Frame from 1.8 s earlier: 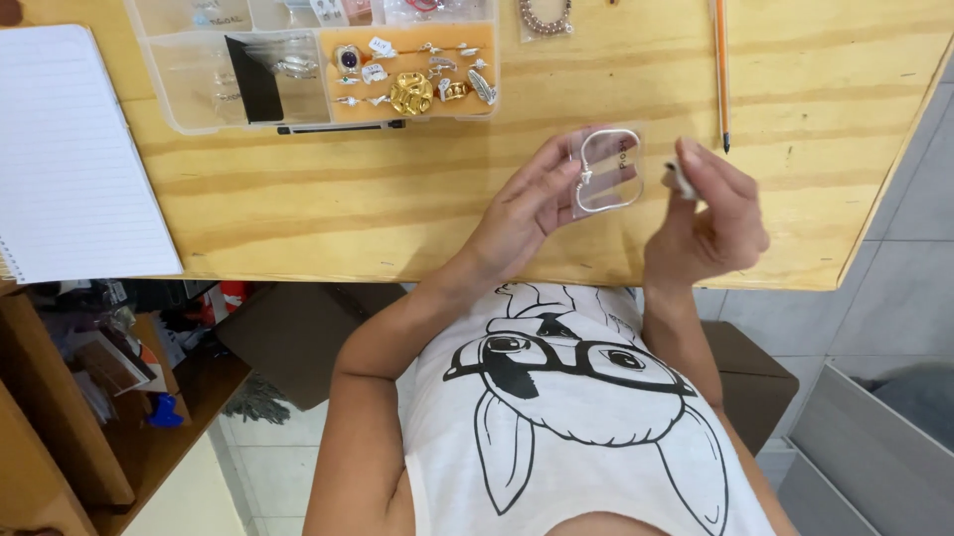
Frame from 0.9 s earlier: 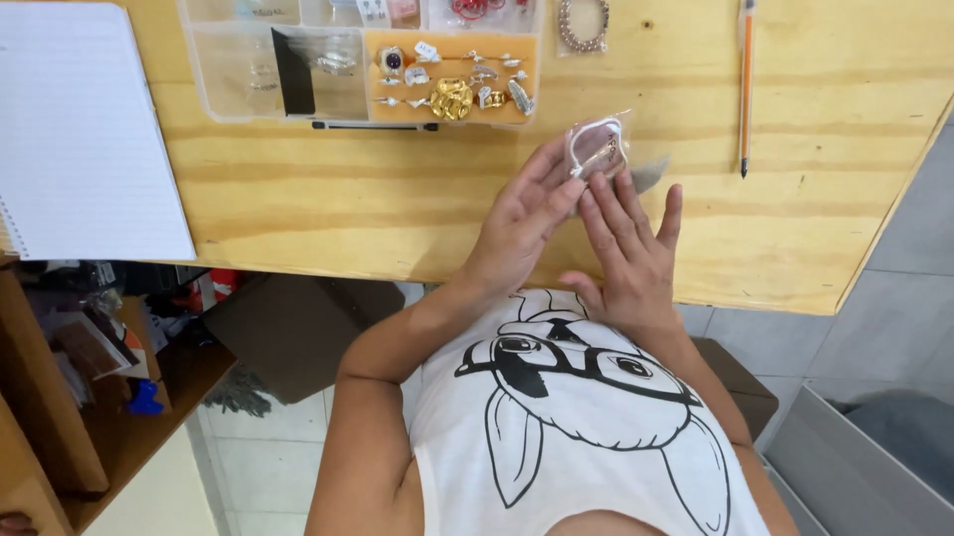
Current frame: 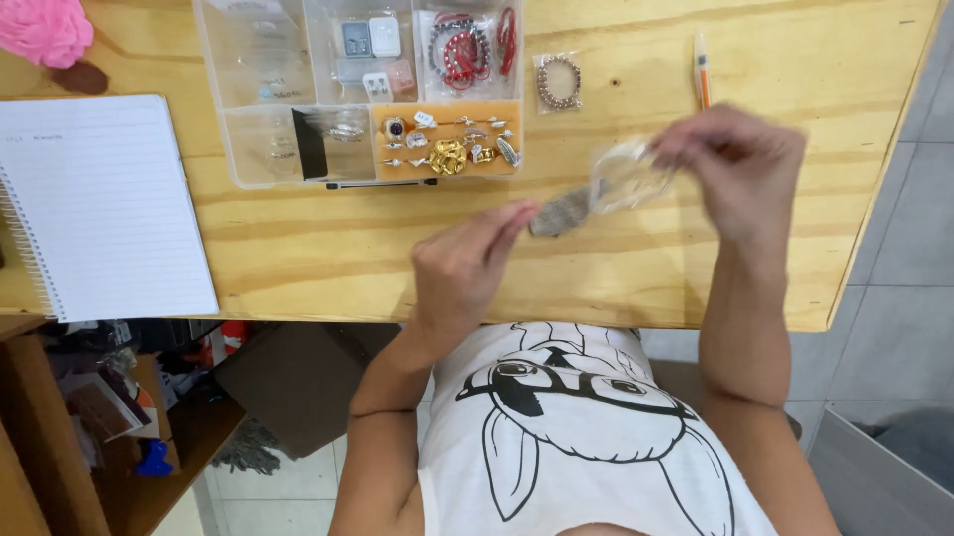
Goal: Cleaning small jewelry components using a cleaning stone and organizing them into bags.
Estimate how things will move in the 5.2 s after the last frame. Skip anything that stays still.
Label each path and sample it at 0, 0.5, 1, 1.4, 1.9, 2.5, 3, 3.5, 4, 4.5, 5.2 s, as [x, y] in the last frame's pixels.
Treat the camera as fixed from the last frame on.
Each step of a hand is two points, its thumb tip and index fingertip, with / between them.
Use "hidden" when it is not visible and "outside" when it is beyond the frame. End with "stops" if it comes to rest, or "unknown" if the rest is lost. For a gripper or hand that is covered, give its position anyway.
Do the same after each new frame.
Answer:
bagged white bracelet: [630, 176] [629, 16] stops
gray cleaning cloth: [562, 213] [562, 213] [562, 213] [562, 213] [628, 202] [577, 229] [577, 234] [669, 205] [594, 209] [652, 236] [751, 140]
bagged red beaded bracelet: [462, 54] [462, 54] [467, 45] [527, 187] [572, 214] [579, 204] [586, 207] [595, 205] [579, 199] [580, 192] [570, 201]
left hand: [533, 222]/[535, 211] [520, 253]/[519, 245] [507, 266]/[508, 255] [511, 260]/[519, 192] [533, 214]/[582, 177] [542, 214]/[586, 179] [548, 207]/[595, 167] [591, 250]/[593, 198] [581, 263]/[585, 232] [585, 220]/[581, 216] [564, 227]/[572, 187]
right hand: [647, 149]/[658, 139] outside [480, 62]/[487, 13] [558, 148]/[560, 131] [645, 198]/[644, 195] [584, 263]/[579, 263] [584, 259]/[581, 259] [687, 224]/[690, 221] [594, 249]/[584, 225] [623, 236]/[627, 203] [721, 146]/[744, 133]

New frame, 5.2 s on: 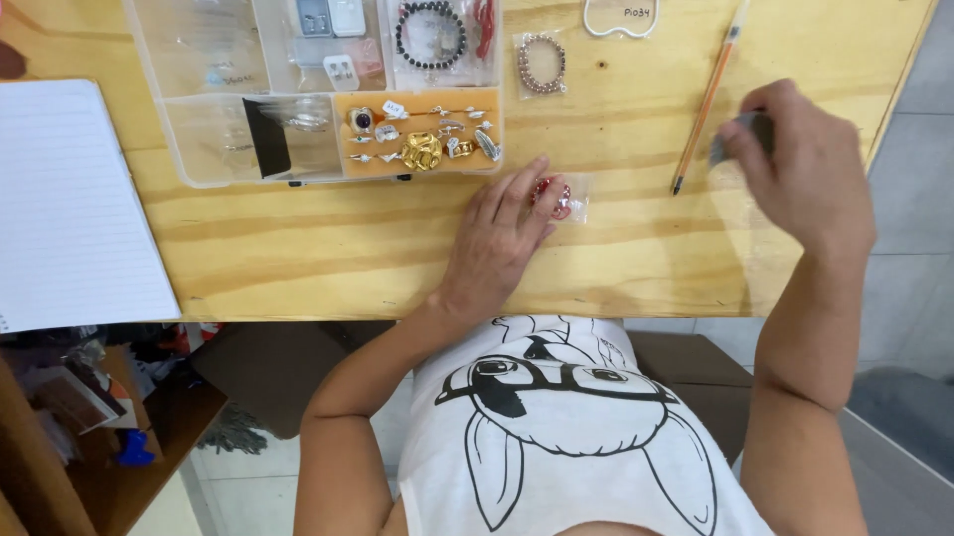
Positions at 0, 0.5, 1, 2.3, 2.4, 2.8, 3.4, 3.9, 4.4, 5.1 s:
gray cleaning cloth: [745, 136] [768, 144] [768, 144] [762, 158] [763, 175] [582, 231] [593, 250] [613, 250] [564, 213] [549, 241]
bagged red beaded bracelet: [556, 197] [574, 203] [549, 105] [547, 112] stops
bagged red cord bracelet: [484, 27] [484, 27] [484, 27] [590, 237] [594, 239] [585, 211] [561, 217] [577, 268] [578, 193] [522, 230]
left hand: [549, 223]/[557, 181] [568, 224]/[581, 215] [576, 246]/[586, 247] [549, 222]/[620, 198] [559, 224]/[623, 200] [566, 216]/[614, 181] [544, 205]/[584, 161] [563, 237]/[591, 203] [545, 205]/[589, 170] [519, 268]/[534, 202]
right hand: [712, 138]/[736, 124] [599, 211]/[605, 202] [547, 71]/[567, 48] [753, 161]/[765, 141] [757, 172]/[770, 160] [584, 243]/[579, 223] [559, 277]/[558, 245] [593, 256]/[601, 236] [564, 247]/[554, 223] [562, 270]/[555, 240]

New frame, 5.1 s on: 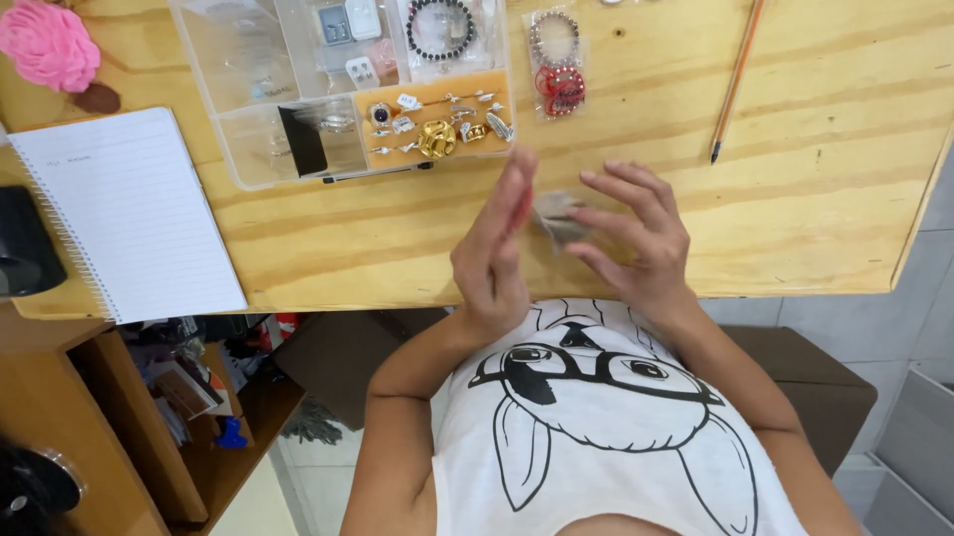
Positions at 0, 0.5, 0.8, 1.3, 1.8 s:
bagged red beaded bracelet: [559, 88] [559, 88] [559, 88] outside outside
bagged red cord bracelet: [522, 205] [582, 221] [563, 113] [549, 36] [507, 27]
bagged silver beaded bracelet: [553, 39] [553, 39] [553, 39] outside outside
left hand: [520, 242]/[533, 177] [599, 273]/[582, 251] [538, 304]/[533, 256] [522, 312]/[538, 248] [515, 319]/[539, 255]
right hand: [575, 246]/[568, 216] [590, 224]/[586, 204] [576, 98]/[588, 74] [540, 67]/outside outside

